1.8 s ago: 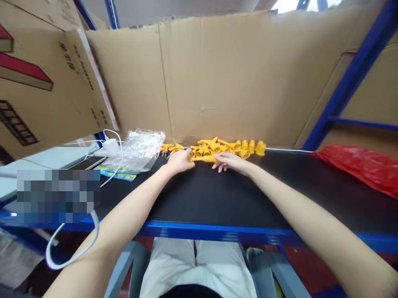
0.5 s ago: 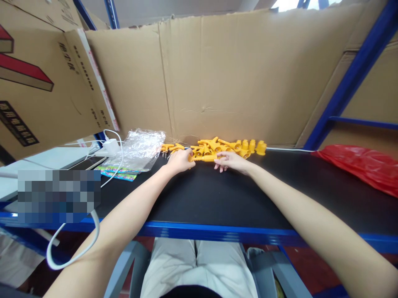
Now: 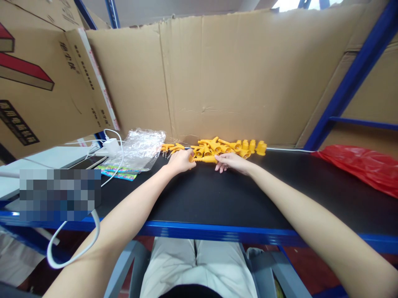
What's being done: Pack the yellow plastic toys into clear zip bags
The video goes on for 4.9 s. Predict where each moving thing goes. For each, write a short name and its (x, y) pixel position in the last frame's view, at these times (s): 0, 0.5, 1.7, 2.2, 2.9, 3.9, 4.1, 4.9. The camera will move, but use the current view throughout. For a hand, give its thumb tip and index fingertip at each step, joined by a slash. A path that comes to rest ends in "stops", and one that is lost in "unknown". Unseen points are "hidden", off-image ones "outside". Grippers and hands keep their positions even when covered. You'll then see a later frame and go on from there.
yellow plastic corkscrew: (206, 159) (206, 159) (207, 156) (207, 155) (228, 138) (220, 140) (220, 139) hidden
left hand: (192, 163)/(193, 157) (193, 163)/(193, 157) (195, 160)/(196, 149) (196, 158)/(195, 152) (178, 161)/(185, 155) (176, 164)/(182, 159) stops
right hand: (214, 156)/(217, 165) (214, 156)/(213, 161) (215, 155)/(215, 153) (216, 154)/(216, 158) (231, 144)/(233, 136) (227, 155)/(221, 140) (235, 146)/(234, 130) (265, 153)/(265, 147)

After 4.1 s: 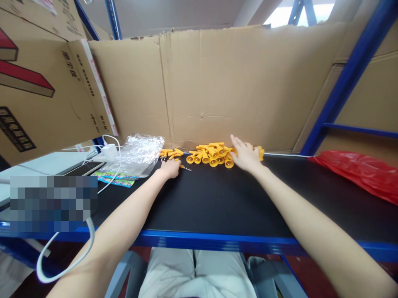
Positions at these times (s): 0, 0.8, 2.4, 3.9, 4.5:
yellow corkscrew T-handle: (182, 166) (182, 167) (190, 171) (196, 164) (196, 165)
yellow bell-shaped corkscrew sleeve: hidden (261, 155) (241, 160) (211, 165) (211, 164)
left hand: (175, 170)/(180, 165) (176, 170)/(181, 165) (186, 172)/(187, 169) (194, 167)/(194, 162) (192, 168)/(191, 163)
right hand: (233, 152)/(232, 136) (262, 158)/(263, 152) (242, 172)/(240, 163) (211, 164)/(209, 167) (214, 157)/(215, 171)

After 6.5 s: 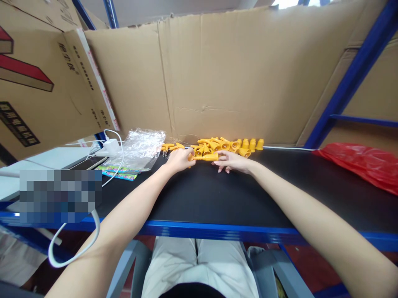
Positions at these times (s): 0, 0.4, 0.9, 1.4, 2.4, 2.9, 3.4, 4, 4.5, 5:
yellow corkscrew T-handle: (196, 157) (197, 157) (197, 158) (196, 157) (195, 156) (193, 160) (195, 145) (201, 137) (203, 139) hidden
yellow bell-shaped corkscrew sleeve: (212, 156) (211, 157) (212, 157) (212, 157) (211, 155) (211, 158) (214, 145) (212, 140) (215, 141) hidden
yellow corkscrew T-handle: hidden hidden hidden hidden hidden hidden (181, 149) (180, 153) (179, 148) (175, 140)
right hand: (214, 163)/(213, 155) (214, 158)/(214, 162) (214, 153)/(215, 164) (215, 150)/(214, 165) (215, 154)/(215, 158) (214, 155)/(215, 160) (219, 144)/(219, 147) (209, 144)/(206, 139) (213, 142)/(211, 135) (252, 144)/(247, 136)

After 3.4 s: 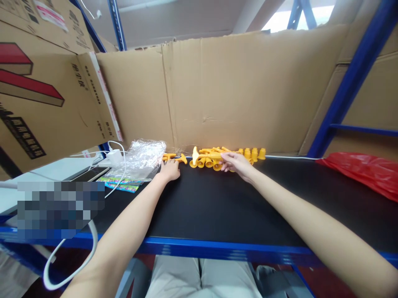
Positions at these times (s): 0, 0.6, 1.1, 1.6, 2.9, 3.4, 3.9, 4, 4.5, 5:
yellow corkscrew T-handle: (197, 156) (202, 147) (205, 149) hidden hidden hidden hidden hidden hidden hidden
yellow corkscrew T-handle: (182, 159) (182, 163) (181, 158) (176, 150) (198, 176) stops
yellow bell-shaped corkscrew sleeve: hidden hidden hidden hidden hidden (261, 168) (251, 175) (252, 176) (227, 174) (216, 176)
left hand: (178, 169)/(179, 165) (175, 165)/(178, 160) (176, 160)/(177, 159) (181, 152)/(178, 151) (199, 179)/(194, 175) (198, 178)/(195, 175) (199, 178)/(194, 176) (198, 179)/(194, 176) stops
right hand: (221, 155)/(220, 157) (211, 154)/(207, 150) (214, 153)/(212, 145) (253, 154)/(249, 146) unknown

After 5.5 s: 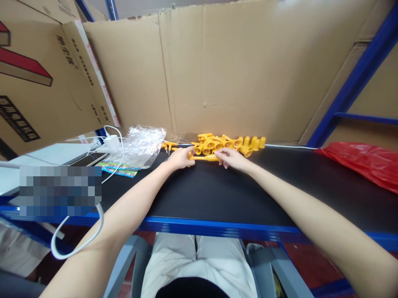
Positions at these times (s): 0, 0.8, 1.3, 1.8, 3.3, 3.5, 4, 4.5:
right hand: (214, 153)/(217, 157) (219, 148)/(219, 166) (218, 150)/(220, 164) (219, 160)/(216, 154) (215, 156)/(219, 163) (216, 154)/(218, 163) (214, 159)/(216, 161) (215, 162)/(216, 159)

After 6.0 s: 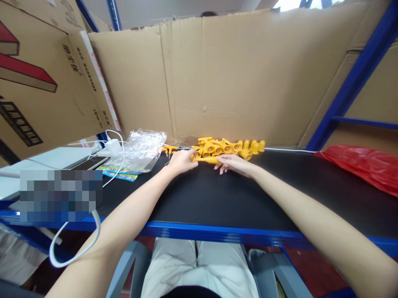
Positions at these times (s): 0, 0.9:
left hand: (195, 163)/(195, 156) (175, 153)/(173, 150)
right hand: (216, 158)/(216, 164) (218, 158)/(218, 156)

